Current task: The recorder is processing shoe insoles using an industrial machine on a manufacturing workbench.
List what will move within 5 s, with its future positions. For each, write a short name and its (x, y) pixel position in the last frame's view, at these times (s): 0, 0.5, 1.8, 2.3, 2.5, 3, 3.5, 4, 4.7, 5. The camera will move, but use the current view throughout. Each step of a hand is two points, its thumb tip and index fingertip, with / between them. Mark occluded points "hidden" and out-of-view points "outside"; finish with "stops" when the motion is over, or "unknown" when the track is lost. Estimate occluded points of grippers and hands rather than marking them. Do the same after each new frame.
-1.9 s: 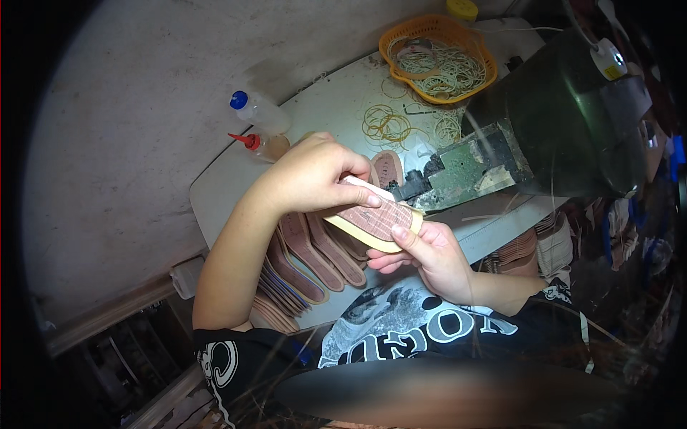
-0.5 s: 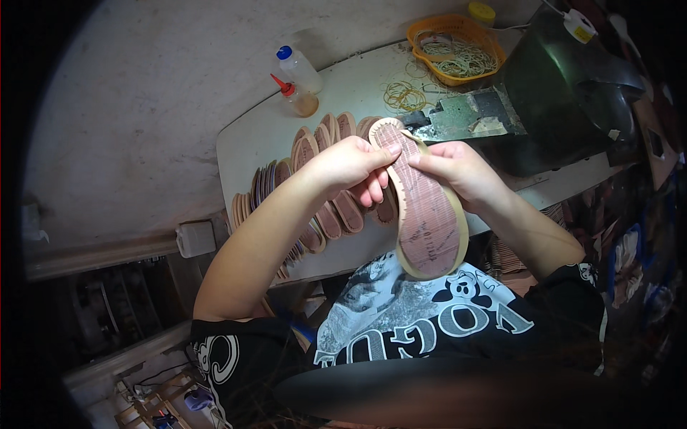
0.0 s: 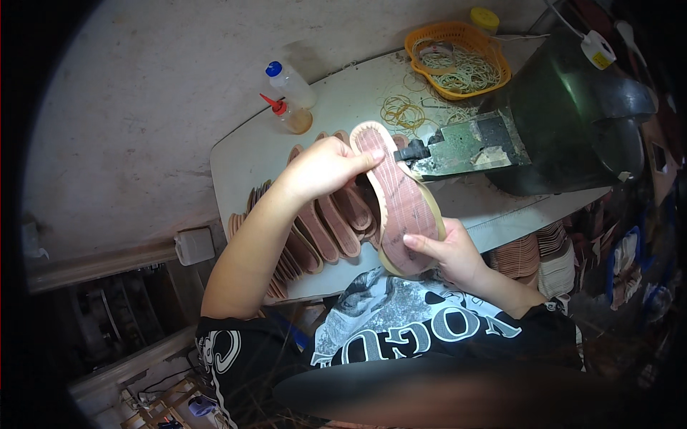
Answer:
pink insole with beige edging: (396, 197) (380, 173) (338, 179) (383, 216) (392, 216) (396, 190) (325, 210) (303, 197) stops
pink insole with beige edging: hidden hidden hidden hidden hidden hidden hidden (285, 209) (338, 214) (348, 228)
left hand: (380, 156)/(354, 187) (388, 178)/(380, 149) (369, 179)/(352, 173) (389, 178)/(370, 205) (389, 194)/(365, 212) (379, 162)/(369, 173) (294, 201)/(288, 208) (309, 235)/(297, 234) (387, 276)/(376, 275) (327, 231)/(323, 189)
right hand: (409, 241)/(399, 231) (392, 219)/(380, 214) (394, 185)/(374, 196) (382, 227)/(381, 195) (396, 211)/(386, 196) (430, 216)/(418, 225) (357, 239)/(357, 224) (376, 273)/(376, 262) (367, 250)/(351, 233) (390, 247)/(366, 228)

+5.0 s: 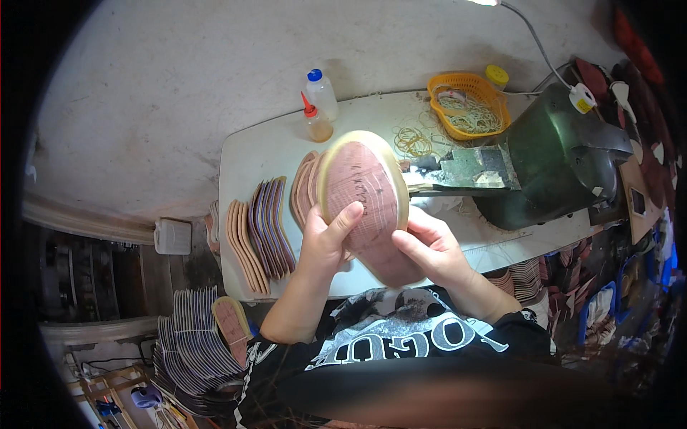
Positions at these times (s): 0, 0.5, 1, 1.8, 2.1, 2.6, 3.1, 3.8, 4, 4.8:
pink insole with beige edging: (368, 212) (387, 211) (392, 203) (398, 183) (393, 171) (383, 171) (381, 168) (359, 184) (357, 191) (415, 219)
left hand: (353, 207)/(350, 178) (384, 191)/(388, 172) (374, 162)/(373, 154) (390, 130)/(380, 127) (404, 169)/(412, 146) (401, 179)/(395, 169) (399, 176)/(390, 165) (389, 179)/(373, 178) (387, 180)/(372, 183) (403, 179)/(377, 205)
right hand: (404, 234)/(383, 217) (405, 236)/(394, 238) (425, 190)/(407, 204) (416, 215)/(396, 218) (410, 200)/(390, 202) (403, 199)/(390, 196) (406, 195)/(388, 196) (412, 182)/(390, 188) (414, 178)/(390, 185) (419, 261)/(409, 252)

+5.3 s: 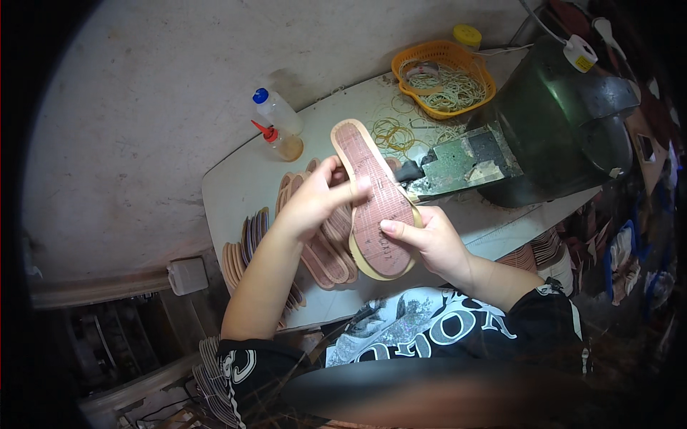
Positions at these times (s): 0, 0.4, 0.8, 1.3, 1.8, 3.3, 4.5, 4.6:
pink insole with beige edging: (375, 199) (366, 188) (354, 185) (334, 203) (381, 241) (359, 272) (369, 266) (369, 265)
left hand: (367, 180)/(359, 168) (372, 184)/(353, 163) (364, 187)/(370, 155) (352, 201)/(341, 194) (384, 216)/(367, 239) (375, 278)/(376, 262) (386, 280)/(386, 269) (387, 279)/(387, 268)
right hand: (387, 224)/(374, 218) (378, 251)/(367, 251) (384, 221)/(368, 230) (390, 205)/(369, 223) (379, 258)/(373, 243) (395, 267)/(398, 257) (401, 257)/(399, 253) (400, 257)/(399, 253)

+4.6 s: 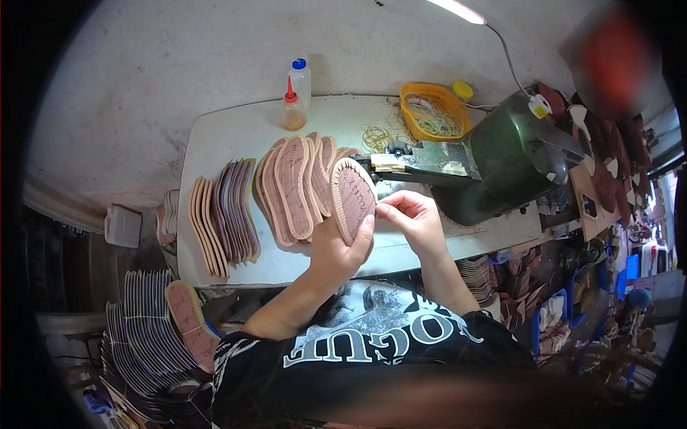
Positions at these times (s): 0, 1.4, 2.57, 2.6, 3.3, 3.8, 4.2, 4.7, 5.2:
pink insole with beige edging: (354, 207) (374, 165) (295, 166) stops
pink insole with beige edging: hidden hidden (221, 209) (222, 209) (256, 190) (341, 173) (351, 196) (360, 168) (366, 171)
left hand: (369, 220)/(368, 215) (357, 118)/(357, 127) (231, 226)/(221, 227) (231, 228)/(222, 228) (318, 235)/(308, 230) (292, 192)/(278, 166) (331, 160)/(336, 146) (356, 150)/(350, 135) (353, 131)/(353, 128)
right hand: (382, 209)/(381, 206) (382, 198)/(369, 207) (353, 254)/(346, 252) (353, 255)/(346, 253) (326, 215)/(305, 209) (366, 250)/(351, 238) (401, 215)/(365, 215) (376, 184)/(367, 188) (396, 199)/(382, 211)

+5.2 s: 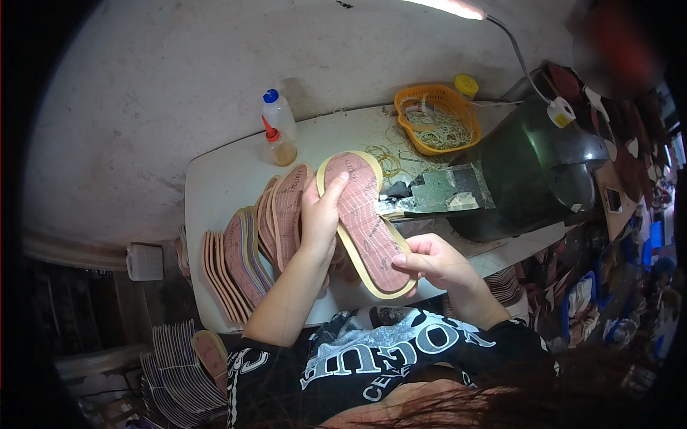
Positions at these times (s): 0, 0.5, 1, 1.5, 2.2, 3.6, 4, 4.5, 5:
pink insole with beige edging: (363, 222) (372, 202) (358, 194) (340, 199) (328, 247) (359, 241) (328, 288) (333, 285) (325, 276)
left hand: (343, 175)/(345, 168) (355, 150)/(361, 152) (367, 201)/(365, 176) (367, 208)/(351, 196) (367, 216)/(344, 226) (349, 201)/(345, 214) (255, 170)/(253, 166) (285, 159)/(291, 147) (298, 253)/(316, 221)
right hand: (397, 255)/(385, 264) (384, 255)/(364, 265) (373, 223)/(349, 233) (380, 221)/(355, 228) (386, 208)/(364, 220) (374, 297)/(360, 288) (371, 332)/(365, 325) (371, 330)/(371, 326) (356, 321)/(355, 307)

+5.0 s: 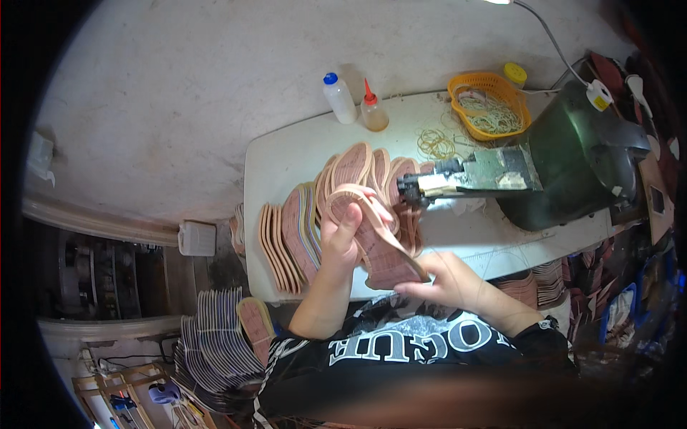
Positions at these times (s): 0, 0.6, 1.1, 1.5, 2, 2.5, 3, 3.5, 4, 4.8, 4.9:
pink insole with beige edging: (376, 242) (410, 292) (404, 296) (411, 281) (409, 276) (403, 280) (408, 275) (394, 241) (403, 237) (397, 214) (386, 222)
left hand: (352, 214)/(371, 190) (422, 330)/(420, 256) (387, 329)/(422, 259) (433, 335)/(422, 258) (420, 258)/(428, 241) (409, 240)/(414, 231) (417, 240)/(420, 238) (411, 204)/(412, 210) (424, 190)/(417, 208) (391, 170)/(399, 182) (368, 175)/(384, 179)
right hand: (402, 292)/(402, 279) (431, 280)/(434, 274) (432, 265)/(434, 262) (439, 269)/(439, 262) (441, 257)/(444, 247) (435, 243)/(443, 239) (436, 245)/(447, 241) (400, 258)/(389, 264) (415, 241)/(400, 244) (406, 257)/(403, 253) (396, 268)/(398, 261)

